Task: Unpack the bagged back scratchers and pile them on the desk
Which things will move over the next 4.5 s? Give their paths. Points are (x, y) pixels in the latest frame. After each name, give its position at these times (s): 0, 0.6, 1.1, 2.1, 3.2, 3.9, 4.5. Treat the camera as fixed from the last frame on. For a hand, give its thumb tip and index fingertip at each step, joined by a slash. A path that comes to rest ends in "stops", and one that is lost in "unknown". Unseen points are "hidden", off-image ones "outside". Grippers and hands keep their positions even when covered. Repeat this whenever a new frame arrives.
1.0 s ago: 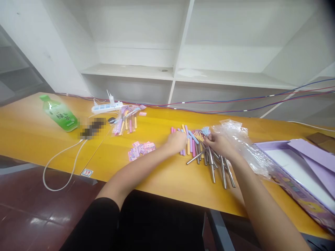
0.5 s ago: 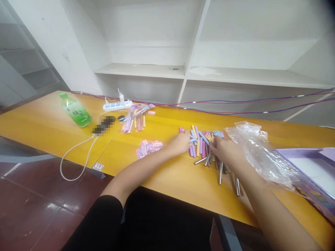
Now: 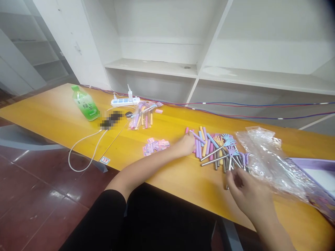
blue claw back scratcher with metal shaft: hidden (150, 108) (147, 105) (179, 175) (183, 178) (181, 179) (182, 156)
clear plastic bag: hidden (151, 107) (149, 105) (183, 176) (186, 178) (192, 178) (182, 157)
pink label card: hidden (160, 104) (157, 102) (204, 177) (204, 177) (189, 147) hidden
right hand: (226, 173)/(232, 184) (228, 199)/(234, 213) (237, 207)/(242, 222) (201, 175)/(201, 168) (219, 179)/(213, 178) (191, 146)/(193, 149) (191, 181)/(183, 173)

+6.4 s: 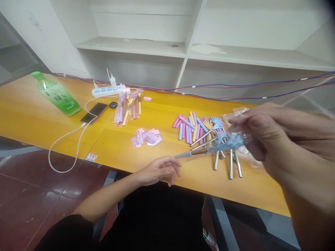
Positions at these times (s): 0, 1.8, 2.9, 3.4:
blue claw back scratcher with metal shaft: hidden (204, 145) (205, 155) (197, 153)
left hand: (175, 169)/(178, 168) (176, 166)/(176, 172) (176, 162)/(181, 156) (172, 159)/(176, 156)

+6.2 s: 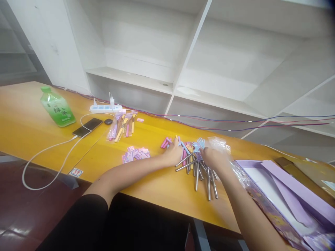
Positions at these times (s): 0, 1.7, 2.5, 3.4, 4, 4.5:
yellow claw back scratcher with metal shaft: hidden (140, 117) (167, 182) (155, 189) (157, 194) (156, 189)
yellow handle grip: hidden hidden (144, 197) (131, 212) (128, 208) (132, 207)
clear plastic bag: hidden (140, 119) (163, 185) (151, 193) (153, 195) (153, 191)
pink label card: hidden hidden (189, 170) (170, 174) (173, 182) (174, 180)
left hand: (185, 154)/(181, 157) (140, 124)/(135, 125) (167, 180)/(169, 182) (166, 189)/(169, 182) (167, 199)/(168, 200) (166, 193)/(166, 196)
right hand: (201, 148)/(206, 152) (219, 186)/(216, 187) (171, 177)/(164, 177) (172, 181)/(171, 176) (174, 184)/(172, 184) (179, 184)/(180, 182)

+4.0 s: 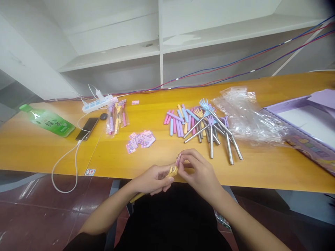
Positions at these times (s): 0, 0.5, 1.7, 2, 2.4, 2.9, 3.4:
yellow claw back scratcher with metal shaft: (165, 176) (162, 172) (164, 177) (164, 176) (165, 180) (161, 181) (142, 157)
yellow handle grip: (138, 197) (140, 196) (139, 196) (139, 197) (137, 196) (133, 200) (152, 184)
clear plastic bag: (161, 178) (159, 176) (161, 179) (161, 178) (162, 182) (166, 177) (142, 159)
pink label card: (178, 160) (179, 159) (182, 165) (182, 164) (183, 168) (154, 142) hidden
left hand: (175, 179)/(179, 179) (172, 174)/(175, 175) (175, 181)/(179, 180) (172, 179)/(178, 177) (174, 185)/(184, 178) (169, 186)/(180, 181) (138, 148)/(142, 145)
right hand: (181, 162)/(178, 163) (186, 161)/(186, 159) (192, 159)/(193, 160) (197, 159)/(188, 159) (186, 162)/(184, 167) (153, 136)/(157, 140) (139, 163)/(142, 153)

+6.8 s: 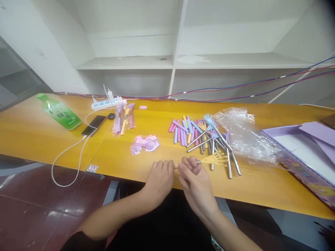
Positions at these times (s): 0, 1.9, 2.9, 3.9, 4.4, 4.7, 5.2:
yellow claw back scratcher with metal shaft: (200, 162) hidden (202, 130) (183, 143) (187, 140) (187, 134) (188, 136)
yellow handle grip: (174, 167) hidden (183, 134) hidden hidden hidden hidden
bagged pink back scratcher: (131, 117) (131, 117) (131, 117) (160, 134) (165, 148) (166, 150) (178, 161)

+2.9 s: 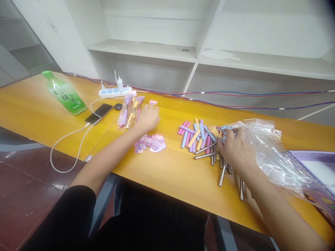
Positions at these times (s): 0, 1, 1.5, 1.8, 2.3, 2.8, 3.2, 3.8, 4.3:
yellow claw back scratcher with metal shaft: (218, 138) (194, 150) (199, 147) (202, 142) (207, 147) stops
bagged pink back scratcher: (138, 112) (171, 137) (174, 153) (174, 156) (185, 170) (170, 174) (172, 178) (173, 180) (174, 183)
left hand: (157, 117)/(156, 114) (164, 144)/(166, 143) (170, 159)/(174, 156) (171, 162)/(174, 153) (181, 181)/(182, 161) (181, 177)/(180, 171) (182, 180)/(188, 171) (182, 184)/(185, 185) (182, 190)/(190, 185)
right hand: (218, 136)/(224, 131) (195, 170)/(192, 159) (192, 160)/(186, 158) (194, 159)/(187, 153) (190, 167)/(185, 170) (193, 169)/(196, 166) (192, 174)/(190, 168) (192, 175)/(190, 172) (192, 177)/(191, 175)

